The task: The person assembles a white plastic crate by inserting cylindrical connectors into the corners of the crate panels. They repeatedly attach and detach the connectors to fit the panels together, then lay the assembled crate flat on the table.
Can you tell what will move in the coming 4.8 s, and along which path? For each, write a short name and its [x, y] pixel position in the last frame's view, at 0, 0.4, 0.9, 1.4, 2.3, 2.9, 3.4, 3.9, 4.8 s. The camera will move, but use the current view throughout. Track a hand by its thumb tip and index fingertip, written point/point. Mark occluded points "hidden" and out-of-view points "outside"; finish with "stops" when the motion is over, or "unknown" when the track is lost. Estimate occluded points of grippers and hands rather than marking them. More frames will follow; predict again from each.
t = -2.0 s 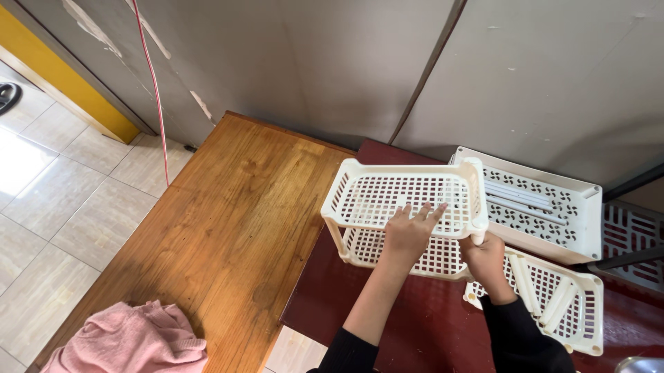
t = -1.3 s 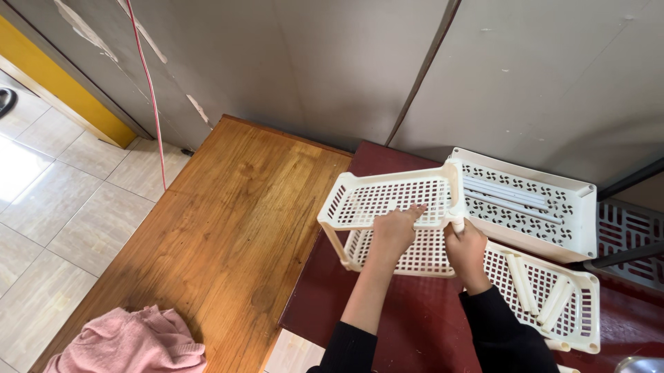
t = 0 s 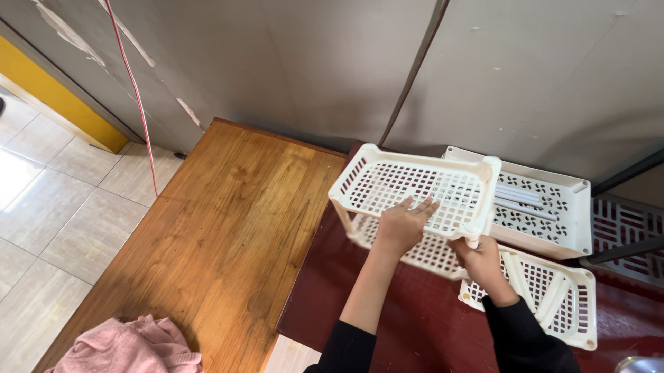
white lattice plastic tray: [415, 194] [406, 192] [398, 183] [395, 199] [404, 197] [391, 202] [390, 199] [393, 199] [396, 199]
white lattice tray with corner posts: [413, 243] [412, 239] [404, 232] [397, 238] [412, 242] [399, 244] [402, 249] stops
left hand: [421, 216]/[439, 201] [418, 217]/[433, 197] [406, 209]/[425, 191] [392, 224]/[415, 213] [346, 199]/[361, 183] [456, 234]/[431, 221] [457, 216]/[430, 218] [454, 220]/[425, 215] [459, 219]/[423, 223]
right hand: [454, 242]/[452, 241] [464, 223]/[463, 228] [453, 231]/[457, 241] [467, 238]/[458, 226] [453, 229]/[451, 233] [434, 243]/[431, 249] [434, 230]/[436, 230] [428, 235]/[430, 247] [429, 234]/[428, 245]

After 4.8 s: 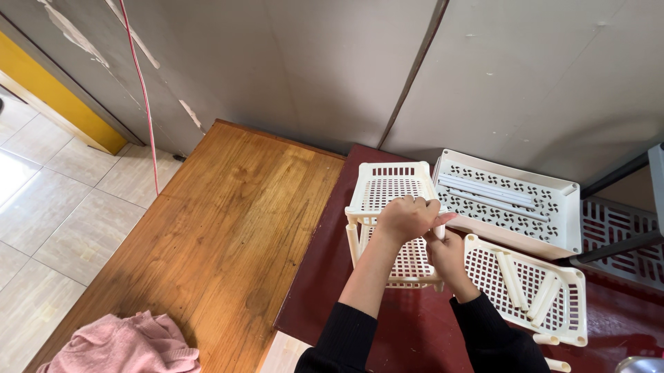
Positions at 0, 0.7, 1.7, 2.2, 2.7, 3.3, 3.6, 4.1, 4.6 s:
white lattice plastic tray: [394, 195] [387, 187] [430, 168] [422, 179] [427, 172] [445, 158] [457, 138] [469, 159] [453, 152]
white lattice tray with corner posts: [403, 247] [398, 239] [430, 232] [425, 245] [438, 242] [451, 220] [459, 198] [472, 215] [464, 203]
left hand: [455, 214]/[420, 218] [451, 210]/[414, 216] [490, 218]/[444, 209] [437, 215]/[444, 195] [453, 211]/[466, 181] [457, 207]/[463, 184] [473, 193]/[495, 168] [462, 210]/[491, 201] [453, 212]/[477, 189]
right hand: [426, 230]/[425, 241] [425, 224]/[424, 225] [455, 226]/[450, 233] [458, 231]/[458, 238] [462, 230]/[468, 246] [475, 206]/[480, 208] [482, 203]/[506, 199] [470, 242]/[484, 252] [476, 209]/[484, 217]

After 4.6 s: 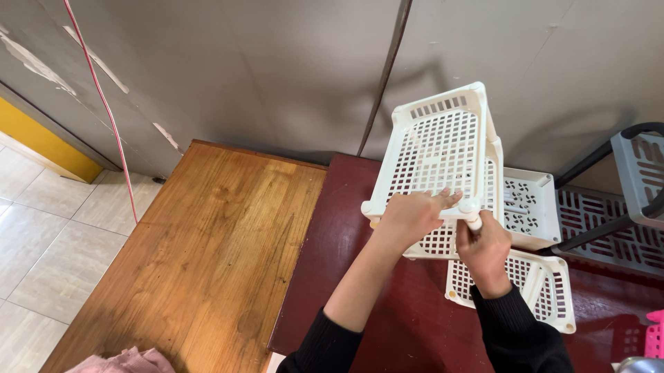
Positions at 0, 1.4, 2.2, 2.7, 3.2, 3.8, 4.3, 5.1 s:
white lattice plastic tray: [434, 157] [426, 162] [430, 200] [402, 214] [404, 191] [415, 191] [408, 194] [393, 179]
white lattice tray with corner posts: [448, 207] [436, 201] [422, 253] [406, 271] [403, 247] [414, 244] [403, 250] [377, 230]
left hand: [439, 218]/[460, 192] [408, 218]/[425, 205] [346, 181]/[355, 161] [439, 238]/[463, 220] [435, 219]/[469, 200] [442, 224]/[477, 216] [443, 222]/[471, 213] [389, 208]/[406, 190]
right hand: [461, 213]/[469, 220] [497, 209]/[518, 183] [494, 230]/[490, 237] [466, 248]/[464, 255] [469, 223]/[476, 221] [461, 249]/[463, 256] [464, 238]/[462, 240] [413, 251]/[415, 255]

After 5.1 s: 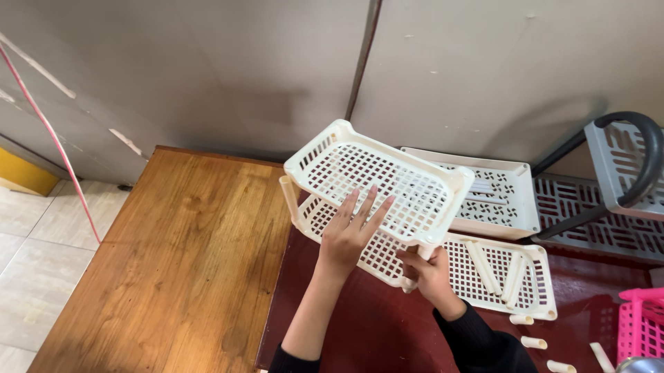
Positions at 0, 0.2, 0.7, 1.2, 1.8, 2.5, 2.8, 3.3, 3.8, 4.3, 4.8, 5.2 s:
white lattice plastic tray: [378, 186] [386, 196] [389, 201] [398, 203] [406, 203] [413, 207] [415, 202] [400, 207] [365, 223] [377, 194] [359, 194] [368, 183]
white lattice tray with corner posts: [363, 236] [373, 247] [377, 251] [381, 249] [382, 249] [388, 253] [387, 250] [379, 258] [382, 264] [381, 230] [386, 225] [385, 222]
left hand: [374, 217]/[391, 198] [362, 225]/[373, 204] [354, 230]/[363, 211] [273, 240]/[269, 223] [85, 357]/[79, 359] [97, 356]/[78, 362] [103, 353]/[78, 361] [199, 305]/[161, 301] [385, 249]/[413, 228] [416, 234]/[435, 207] [408, 232]/[421, 205] [399, 219]/[426, 201]
right hand: [401, 256]/[403, 259] [404, 262]/[407, 262] [403, 268]/[409, 272] [404, 267]/[411, 277] [417, 265]/[425, 275] [426, 265]/[438, 280] [428, 265]/[438, 279] [420, 271]/[424, 280] [420, 282]/[417, 282] [430, 242]/[433, 236] [420, 250]/[419, 249] [415, 237]/[418, 238]

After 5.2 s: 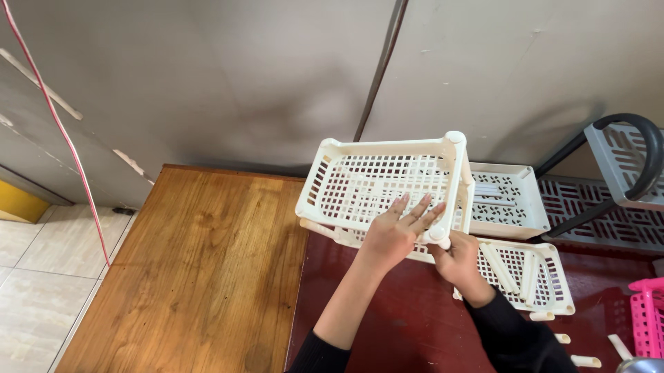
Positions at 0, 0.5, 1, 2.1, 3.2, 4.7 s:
white lattice plastic tray: [384, 189] [385, 191] [384, 186] [371, 191] [378, 189] [408, 214]
white lattice tray with corner posts: [399, 226] [397, 235] [395, 228] [389, 237] [396, 238] [433, 269]
left hand: [416, 222]/[442, 203] [424, 223]/[447, 201] [417, 221]/[443, 198] [407, 222]/[428, 199] [413, 230]/[431, 209] [438, 246]/[462, 214]
right hand: [430, 239]/[432, 239] [432, 246]/[429, 244] [434, 230]/[437, 226] [427, 230]/[426, 231] [457, 238]/[460, 218] [453, 240]/[464, 241]

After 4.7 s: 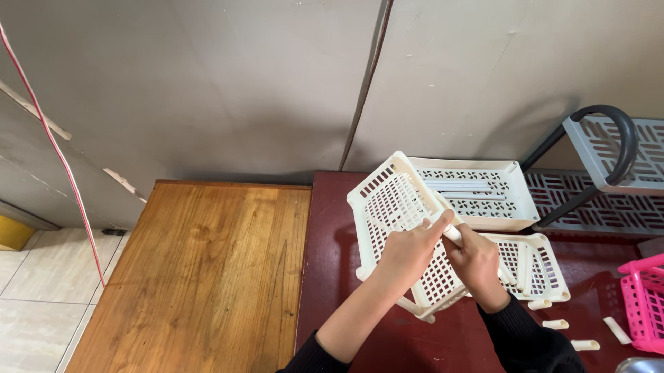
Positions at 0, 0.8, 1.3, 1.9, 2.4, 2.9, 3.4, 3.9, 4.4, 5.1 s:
white lattice plastic tray: [399, 212] [413, 194] [400, 218] [416, 191] [325, 189] [361, 226] [360, 235] [358, 235] stops
white lattice tray with corner posts: [427, 264] [432, 311] [431, 275] [442, 318] [478, 280] [514, 275] [489, 275] [453, 260] [425, 253] [412, 248]
left hand: [431, 241]/[450, 208] [446, 256]/[471, 242] [434, 253]/[465, 219] [447, 237]/[483, 236] [346, 218]/[360, 192] [373, 269]/[389, 257] [378, 299]/[379, 278] [377, 284]/[372, 272] [377, 285]/[373, 274] [368, 285]/[371, 272]
right hand: [445, 235]/[455, 236] [453, 258]/[454, 256] [463, 239]/[470, 241] [468, 255]/[466, 257] [548, 251]/[556, 271] [603, 270]/[600, 296] [574, 269]/[571, 289] [529, 273]/[527, 290] [476, 289]/[472, 300] [441, 302]/[442, 312]

